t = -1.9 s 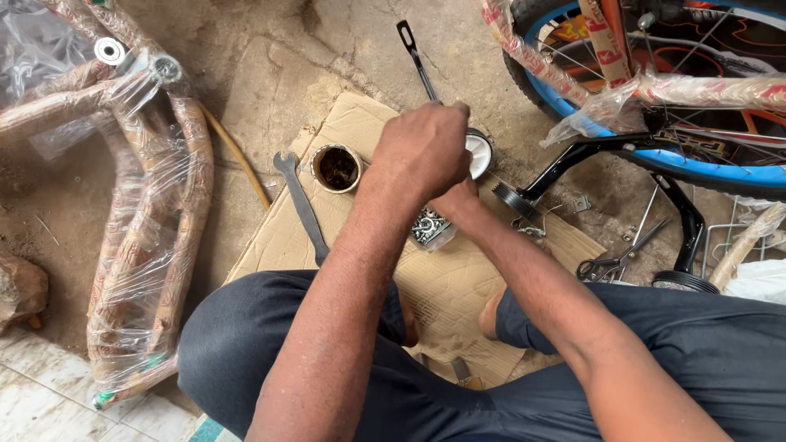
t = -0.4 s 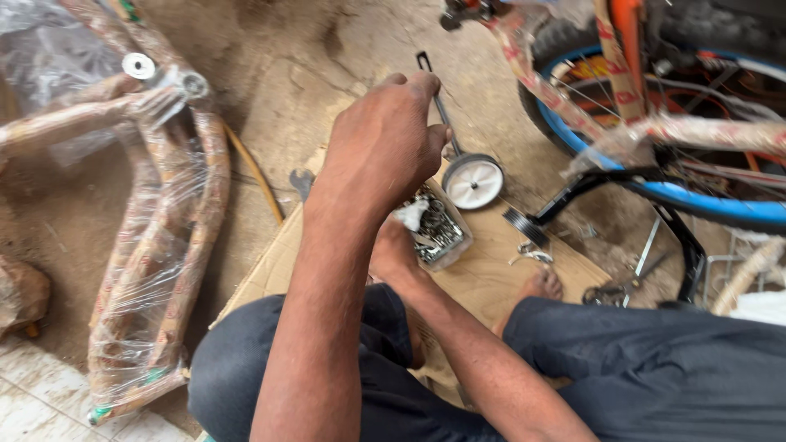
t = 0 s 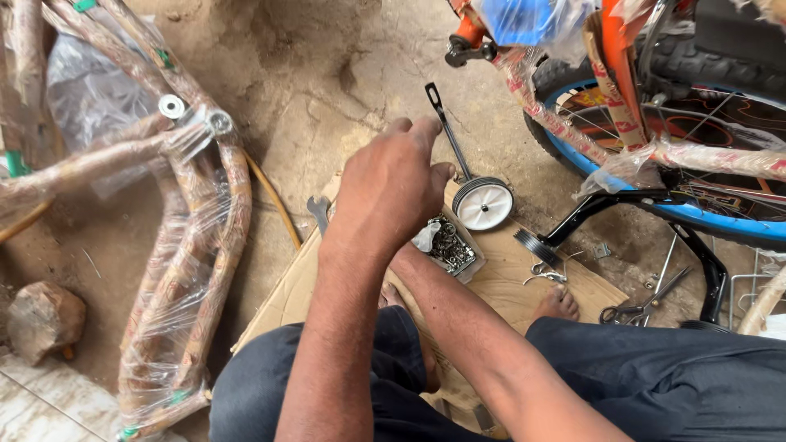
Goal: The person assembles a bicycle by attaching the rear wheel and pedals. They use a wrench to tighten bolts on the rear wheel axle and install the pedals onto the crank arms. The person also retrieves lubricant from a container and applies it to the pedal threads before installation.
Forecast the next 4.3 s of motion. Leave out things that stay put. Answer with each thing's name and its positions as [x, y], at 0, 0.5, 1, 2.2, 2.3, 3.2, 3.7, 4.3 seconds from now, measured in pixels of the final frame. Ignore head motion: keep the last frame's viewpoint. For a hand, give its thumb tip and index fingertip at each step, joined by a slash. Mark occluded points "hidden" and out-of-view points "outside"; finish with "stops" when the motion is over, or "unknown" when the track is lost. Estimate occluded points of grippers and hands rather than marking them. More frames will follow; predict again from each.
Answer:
training wheel on black bracket: [548, 241] [548, 241] [548, 241] [548, 241] [548, 241] [548, 241] [548, 241] [585, 243]
left hand: [446, 171]/[433, 134] [459, 169]/[448, 127] [455, 174]/[444, 128] [458, 171]/[448, 128] [461, 171]/[450, 126] [463, 168]/[452, 125] [707, 206]/[721, 162] [659, 209]/[669, 185]
right hand: [332, 209]/[328, 197] [369, 211]/[358, 204] [343, 228]/[346, 207] [398, 205]/[372, 205] [371, 222]/[366, 206] [399, 221]/[389, 211] [578, 223]/[578, 200] [582, 260]/[586, 246]

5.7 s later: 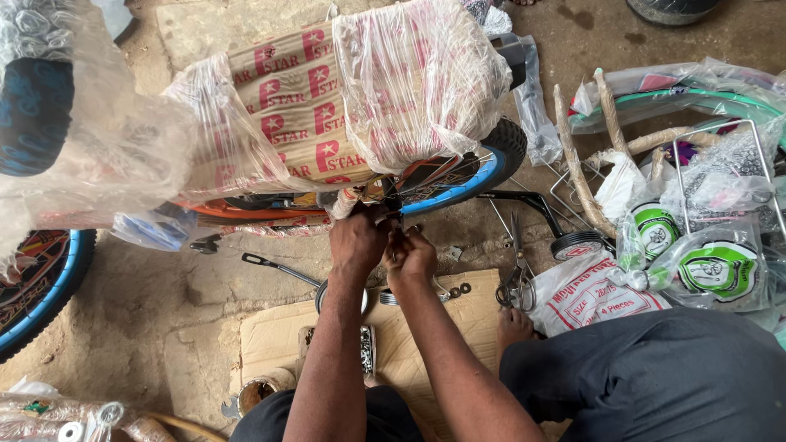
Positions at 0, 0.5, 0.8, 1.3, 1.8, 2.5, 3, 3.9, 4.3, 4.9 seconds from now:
training wheel on black bracket: [389, 292] [396, 303] [397, 303] [400, 303] [397, 304] hidden hidden hidden [412, 286] [411, 285]
small dark axle nut: [465, 289] [465, 289] [465, 289] [465, 289] [465, 289] [465, 289] [465, 289] [465, 289] [467, 290] [447, 272]
right hand: [410, 220]/[405, 219] [401, 211]/[398, 213] [394, 207]/[398, 201] [405, 207]/[397, 209] [402, 214]/[393, 202] [400, 215]/[404, 208] [404, 220]/[408, 209] [393, 223]/[405, 226] [464, 287]/[467, 278] [439, 258]/[448, 252]

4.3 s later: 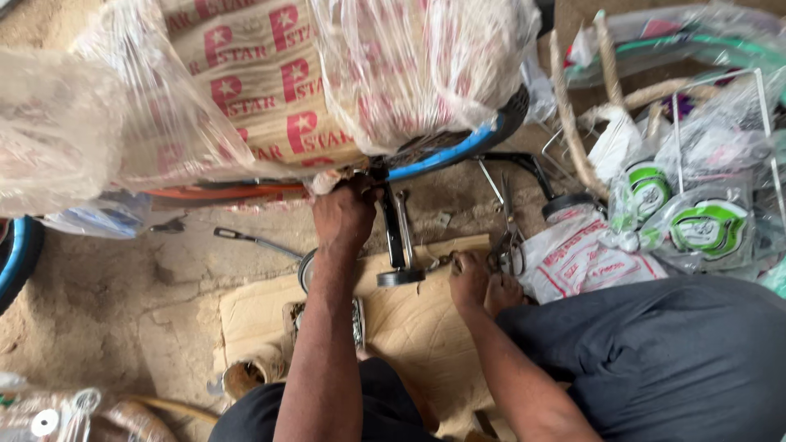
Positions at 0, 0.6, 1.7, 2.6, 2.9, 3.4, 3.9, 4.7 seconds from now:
small dark axle nut: [456, 258] [435, 241] [381, 200] hidden hidden hidden hidden hidden
right hand: [452, 254]/[454, 244] [426, 227]/[435, 219] [378, 180]/[386, 177] [383, 180]/[391, 176] [380, 177]/[389, 173] [388, 174]/[391, 171] [388, 170]/[373, 165] [398, 177]/[372, 178]

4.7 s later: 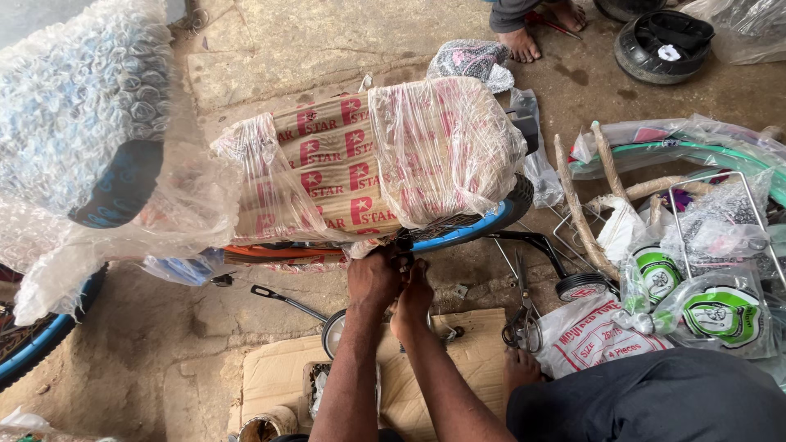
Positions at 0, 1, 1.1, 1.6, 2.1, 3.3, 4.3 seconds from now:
training wheel on black bracket: hidden hidden hidden [398, 341] hidden [405, 325] [425, 319]
slim silver wrench: hidden hidden hidden hidden hidden [416, 277] [434, 300]
right hand: [424, 251]/[402, 251] [412, 253]/[396, 257] [417, 252]/[395, 246] [418, 254]/[404, 251] [414, 256]/[404, 254] [404, 265]/[412, 262] [433, 276]/[439, 269]

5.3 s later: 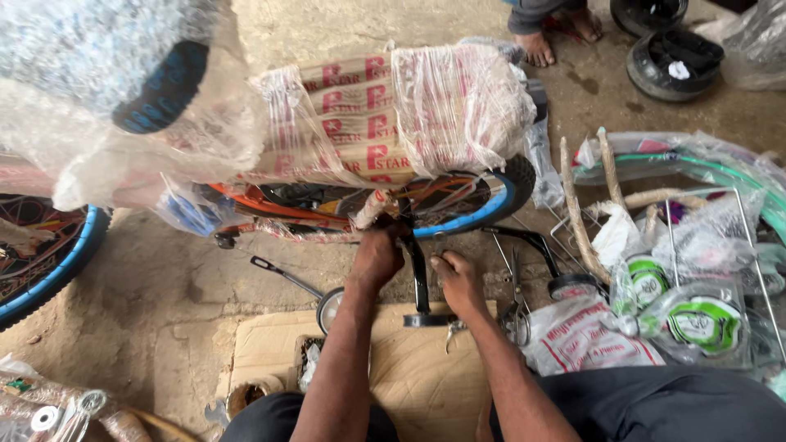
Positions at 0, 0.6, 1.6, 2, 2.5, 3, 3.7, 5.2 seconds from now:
slim silver wrench: hidden [443, 241] [426, 268] [451, 246] [448, 259] [452, 246] [444, 260] [431, 251]
left hand: [393, 246]/[408, 230] [405, 254]/[410, 233] [399, 253]/[409, 235] [408, 245]/[412, 231] [409, 252]/[408, 238] [408, 254]/[408, 236] [408, 250]/[404, 226] [403, 255]/[403, 227]
right hand: [433, 256]/[432, 258] [436, 241]/[432, 243] [431, 277]/[436, 274] [462, 256]/[470, 244] [456, 251]/[452, 249] [436, 243]/[438, 241] [467, 240]/[456, 246] [436, 252]/[443, 247]

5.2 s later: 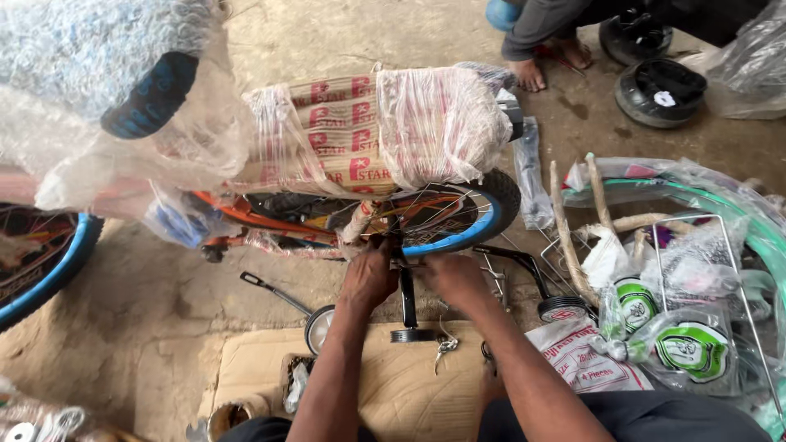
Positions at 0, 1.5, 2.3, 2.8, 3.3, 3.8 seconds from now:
orange bicycle with blue rims, partly wrapped: [239, 184] [246, 141] [190, 165] [229, 157] [241, 157] [241, 157]
training wheel on black bracket: [409, 312] [398, 241] [399, 262] [406, 268] [410, 271] [410, 274]
slim silver wrench: [424, 266] [429, 241] [414, 225] [426, 233] [421, 235] hidden
left hand: [395, 269]/[396, 242] [399, 168]/[398, 159] [375, 201]/[358, 184] [387, 217]/[384, 197] [384, 224]/[391, 215] [378, 217]/[384, 197]
right hand: [429, 268]/[436, 263] [407, 243]/[421, 244] [406, 228]/[412, 227] [404, 231]/[421, 239] [416, 240]/[430, 244] [403, 222]/[406, 221]

